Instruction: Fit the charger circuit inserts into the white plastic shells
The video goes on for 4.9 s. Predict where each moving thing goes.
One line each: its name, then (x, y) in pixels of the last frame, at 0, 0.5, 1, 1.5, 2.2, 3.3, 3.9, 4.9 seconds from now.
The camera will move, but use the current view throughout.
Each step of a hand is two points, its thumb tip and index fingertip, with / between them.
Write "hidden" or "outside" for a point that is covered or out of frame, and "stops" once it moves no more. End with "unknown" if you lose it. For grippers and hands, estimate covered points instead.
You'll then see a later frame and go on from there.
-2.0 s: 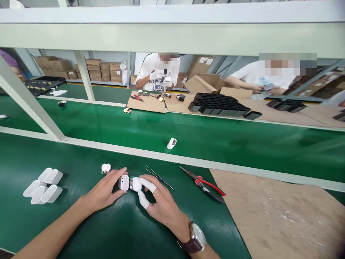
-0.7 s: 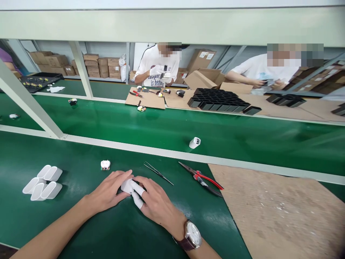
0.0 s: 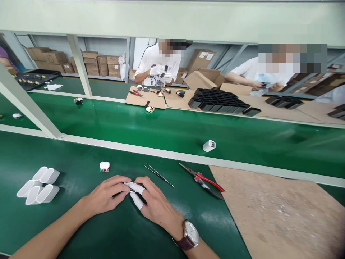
white plastic charger shell: (129, 186) (131, 186) (128, 179) (120, 139) (198, 143) stops
white plastic charger shell: (50, 176) (50, 176) (50, 176) (50, 176) (50, 176) (115, 185) (121, 180) (124, 187)
charger circuit insert: (105, 166) (105, 166) (105, 166) (105, 166) (105, 166) (131, 186) (136, 180) (130, 189)
left hand: (125, 192)/(131, 192) (126, 192)/(134, 192) (125, 177)/(126, 175) (120, 142)/(118, 140) (63, 155)/(65, 147) (114, 173)/(121, 172) (122, 186)/(122, 164) (122, 189)/(128, 170)
right hand: (135, 193)/(128, 185) (144, 183)/(137, 174) (142, 185)/(135, 178) (143, 185)/(136, 183) (139, 183)/(133, 179) (132, 192)/(127, 176) (140, 185)/(136, 175) (139, 195)/(130, 184)

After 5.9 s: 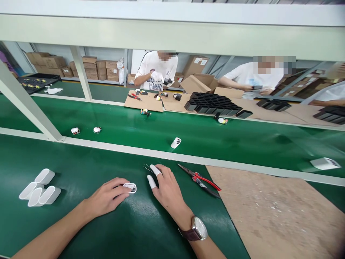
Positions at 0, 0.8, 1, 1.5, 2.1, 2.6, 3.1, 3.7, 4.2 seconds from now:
white plastic charger shell: (129, 189) (131, 185) (134, 183) (155, 159) (215, 155) stops
charger circuit insert: (97, 129) (97, 129) (97, 129) (97, 129) (128, 133) (115, 134) (121, 147) (134, 183) (134, 183)
charger circuit insert: (75, 131) (75, 131) (75, 131) (75, 131) (106, 135) hidden hidden (97, 159) (97, 159)
left hand: (125, 194)/(133, 192) (125, 193)/(132, 192) (126, 187)/(130, 186) (130, 153)/(130, 149) (128, 138)/(126, 131) (117, 136)/(115, 132) (109, 157)/(109, 149) (135, 172)/(137, 164) (54, 189)/(45, 165)
right hand: (152, 176)/(149, 165) (145, 182)/(139, 173) (142, 185)/(135, 178) (142, 186)/(135, 183) (144, 187)/(137, 188) (144, 185)/(137, 185) (141, 185)/(135, 184) (140, 188)/(138, 174) (135, 190)/(133, 179)

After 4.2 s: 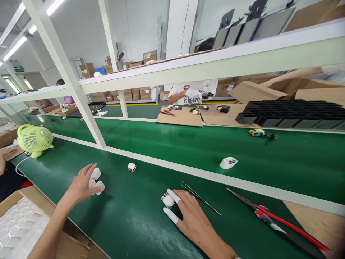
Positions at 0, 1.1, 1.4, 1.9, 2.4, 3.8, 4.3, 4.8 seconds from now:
white plastic charger shell: (99, 187) (152, 190) (156, 190) (153, 198) (156, 198) (161, 202) stops
charger circuit insert: (168, 200) (168, 200) (169, 200) (171, 197) (163, 205) (161, 205) (159, 203) (157, 200)
metal tweezers: (200, 197) (200, 197) (200, 197) (200, 197) (200, 197) (200, 197) (180, 188) (213, 212)
left hand: (102, 184)/(98, 165) (153, 198)/(154, 191) (158, 202)/(158, 177) (157, 212)/(159, 187) (161, 205)/(164, 191) (158, 204)/(165, 200) unknown
right hand: (170, 205)/(167, 192) (173, 206)/(168, 192) (175, 204)/(171, 189) (177, 202)/(173, 188) (171, 211)/(167, 192) (170, 209)/(165, 197) (186, 200)/(187, 199) (173, 207)/(176, 203)

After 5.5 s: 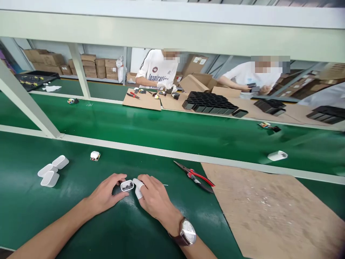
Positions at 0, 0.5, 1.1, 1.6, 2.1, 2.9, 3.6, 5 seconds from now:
white plastic charger shell: (127, 186) (123, 185) (123, 186) (135, 188) (155, 184) (162, 144) stops
white plastic charger shell: (60, 162) (60, 162) (60, 162) (60, 162) (60, 162) (60, 162) (89, 172) (107, 179)
charger circuit insert: (95, 155) (95, 155) (95, 155) (95, 155) (95, 155) (95, 155) (106, 166) (114, 179)
metal tweezers: (163, 185) (159, 185) (166, 182) (152, 173) stops
left hand: (125, 191)/(127, 177) (125, 192)/(128, 176) (126, 193)/(132, 188) (123, 192)/(129, 194) (119, 167)/(117, 165) (74, 153)/(71, 143) (94, 173)/(97, 163) (111, 184)/(112, 164)
right hand: (142, 186)/(139, 192) (139, 189)/(135, 195) (143, 184)/(138, 186) (147, 175)/(140, 170) (137, 183)/(133, 182) (137, 184)/(132, 184) (107, 172)/(106, 170) (120, 184)/(115, 172)

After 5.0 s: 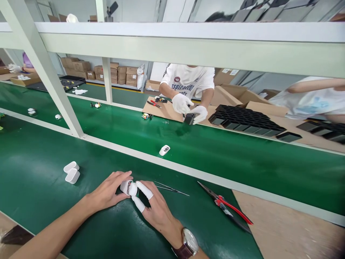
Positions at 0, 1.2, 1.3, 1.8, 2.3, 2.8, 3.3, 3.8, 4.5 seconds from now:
white plastic charger shell: (126, 187) (131, 190) (132, 191) (135, 193) (134, 192) (135, 191) (135, 193) stops
charger circuit insert: (133, 189) (133, 191) (133, 192) (135, 194) stops
metal tweezers: (172, 189) (172, 189) (172, 189) (172, 189) (172, 189) (160, 187) (144, 190) (144, 191) (140, 197)
left hand: (128, 193)/(132, 172) (128, 197)/(133, 175) (129, 198)/(133, 176) (130, 197)/(134, 176) (131, 197)/(137, 185) (131, 197)/(137, 186) (133, 202)/(136, 185) (133, 198)/(139, 189) (135, 202)/(141, 188)
right hand: (138, 196)/(136, 183) (133, 197)/(129, 192) (133, 197)/(131, 190) (135, 198)/(129, 192) (140, 197)/(136, 190) (167, 191)/(160, 188) (157, 200)/(150, 202) (158, 201)/(152, 204) (151, 208)/(146, 213)

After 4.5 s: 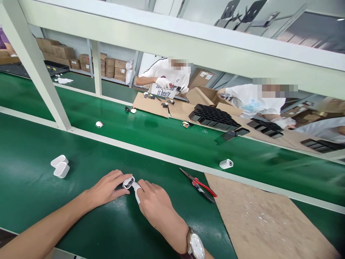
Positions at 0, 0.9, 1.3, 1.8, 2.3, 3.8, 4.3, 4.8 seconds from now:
white plastic charger shell: (128, 183) (129, 182) (131, 183) (133, 182) (133, 181) (133, 168) (110, 124) (116, 127)
charger circuit insert: (129, 183) (129, 183) (131, 184) (132, 183) (131, 182) (129, 166) hidden hidden
metal tweezers: (134, 184) (134, 183) (138, 177) (146, 170) (162, 175) stops
pair of charger circuit inserts: (42, 100) (42, 100) (42, 100) (42, 100) (42, 100) (42, 100) (42, 100) (202, 149)
left hand: (128, 190)/(133, 177) (126, 189)/(128, 185) (126, 189)/(130, 184) (126, 188)/(134, 182) (127, 187)/(132, 180) (126, 167)/(128, 162) (114, 127)/(111, 122) (139, 145)/(136, 141)
right hand: (143, 193)/(139, 198) (147, 191)/(140, 193) (147, 181)/(141, 179) (152, 175)/(146, 175) (138, 188)/(133, 179) (149, 175)/(148, 166) (154, 177)/(148, 171) (162, 160)/(162, 152)

